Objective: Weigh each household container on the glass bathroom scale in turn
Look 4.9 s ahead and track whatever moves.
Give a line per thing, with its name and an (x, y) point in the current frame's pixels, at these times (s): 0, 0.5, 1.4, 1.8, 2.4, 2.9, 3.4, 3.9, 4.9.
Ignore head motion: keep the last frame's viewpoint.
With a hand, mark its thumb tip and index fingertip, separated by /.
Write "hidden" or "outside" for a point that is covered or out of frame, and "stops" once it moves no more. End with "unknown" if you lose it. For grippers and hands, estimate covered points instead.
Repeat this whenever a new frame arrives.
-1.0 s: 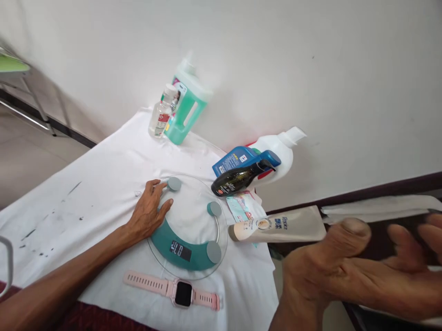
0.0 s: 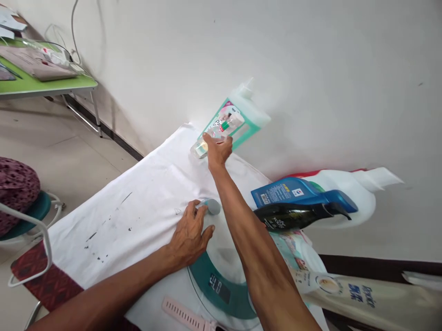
small clear bottle with red and green label: (215, 134) (304, 240) (288, 254) (288, 254) (288, 254) (288, 254) (286, 191) (267, 176) (270, 188)
large green detergent jug: (238, 120) (238, 120) (238, 120) (238, 120) (238, 120) (238, 120) (238, 120) (238, 120) (233, 133)
right hand: (205, 133)/(220, 135) (269, 234)/(284, 226) (292, 321)/(299, 291) (300, 321)/(290, 288) (304, 320)/(290, 289) (269, 267)/(294, 247) (269, 189)/(288, 186) (259, 169)/(277, 171) (244, 114)/(247, 134)

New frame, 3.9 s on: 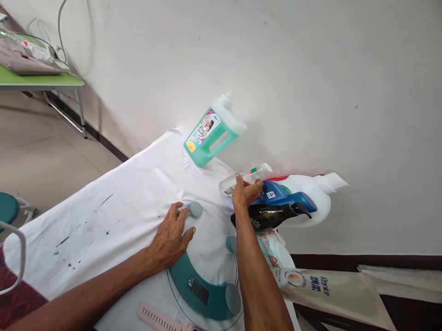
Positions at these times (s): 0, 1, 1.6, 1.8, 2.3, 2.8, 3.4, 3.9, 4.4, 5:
large green detergent jug: (214, 132) (215, 139) (283, 226) (282, 241) (294, 241) (292, 226) stops
right hand: (238, 172)/(253, 175) (223, 122)/(226, 140) (296, 246)/(314, 272) (298, 267)/(313, 296) outside/(309, 315) (279, 311)/(252, 301) (272, 305)/(250, 293) (267, 304)/(250, 290) (261, 301)/(248, 291) (258, 301)/(249, 291)

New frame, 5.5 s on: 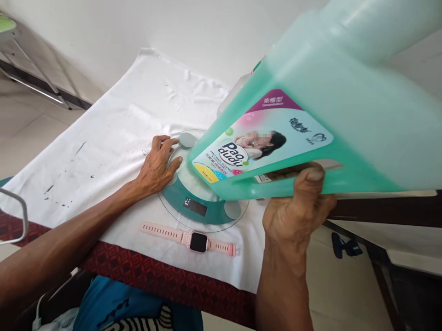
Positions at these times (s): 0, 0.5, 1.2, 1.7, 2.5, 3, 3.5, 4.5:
large green detergent jug: (304, 124) (284, 130) (403, 254) (400, 251) (394, 245) stops
dark olive pump bottle: hidden hidden (269, 128) (269, 128) (269, 128) (263, 123) (244, 144) (248, 142)
right hand: (317, 165)/(286, 174) (378, 142)/(332, 189) outside unknown

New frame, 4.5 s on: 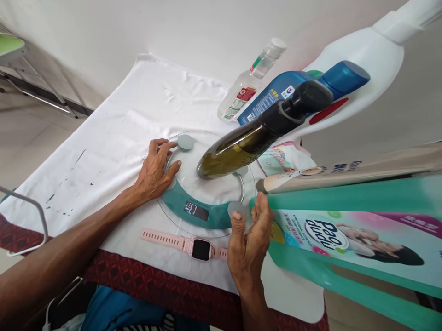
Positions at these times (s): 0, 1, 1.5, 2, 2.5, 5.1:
dark olive pump bottle: (249, 143) (249, 143) (228, 136) (170, 26) (175, 32) (175, 36)
right hand: (235, 212)/(262, 192) (227, 185)/(271, 157) (199, 147)/(234, 131) (155, 39)/(180, 29) (163, 39)/(187, 34) unknown

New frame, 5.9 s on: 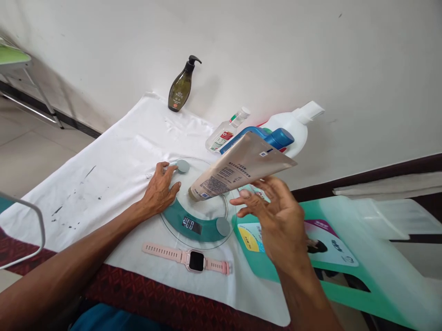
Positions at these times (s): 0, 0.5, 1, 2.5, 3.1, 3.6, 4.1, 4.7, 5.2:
beige squeeze tube: (242, 167) (242, 167) (242, 167) (263, 127) (201, 89) stops
small clear bottle with red and green label: (227, 131) (227, 131) (227, 131) (227, 131) (227, 131) (227, 131) (227, 133) (236, 169) (227, 176)
right hand: (240, 190)/(248, 174) (227, 208)/(238, 199) (229, 212)/(235, 205) (212, 147)/(224, 144) (190, 101)/(199, 101) (197, 109)/(208, 102) (233, 111)/(242, 112) (248, 144)/(255, 147) (240, 180)/(251, 159)

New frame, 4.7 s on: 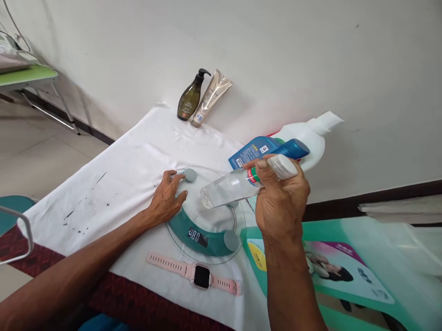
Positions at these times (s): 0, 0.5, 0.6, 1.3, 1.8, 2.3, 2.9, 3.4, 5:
small clear bottle with red and green label: (243, 182) (235, 189) (237, 187) (237, 187) (237, 187) (237, 187) (228, 129) hidden (224, 116)
right hand: (256, 157)/(264, 160) (248, 195)/(260, 172) (254, 209)/(257, 189) (247, 228)/(252, 211) (243, 225)/(242, 212) (221, 208)/(237, 190) (216, 130)/(231, 130) unknown

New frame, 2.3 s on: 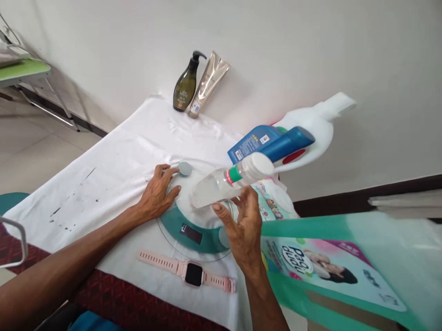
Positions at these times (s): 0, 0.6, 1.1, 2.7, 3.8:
small clear bottle with red and green label: (228, 181) (223, 118) hidden (221, 105) (221, 105)
large green detergent jug: (345, 271) (345, 271) hidden hidden (275, 177)
right hand: (213, 203)/(231, 183) (210, 120)/(228, 119) unknown

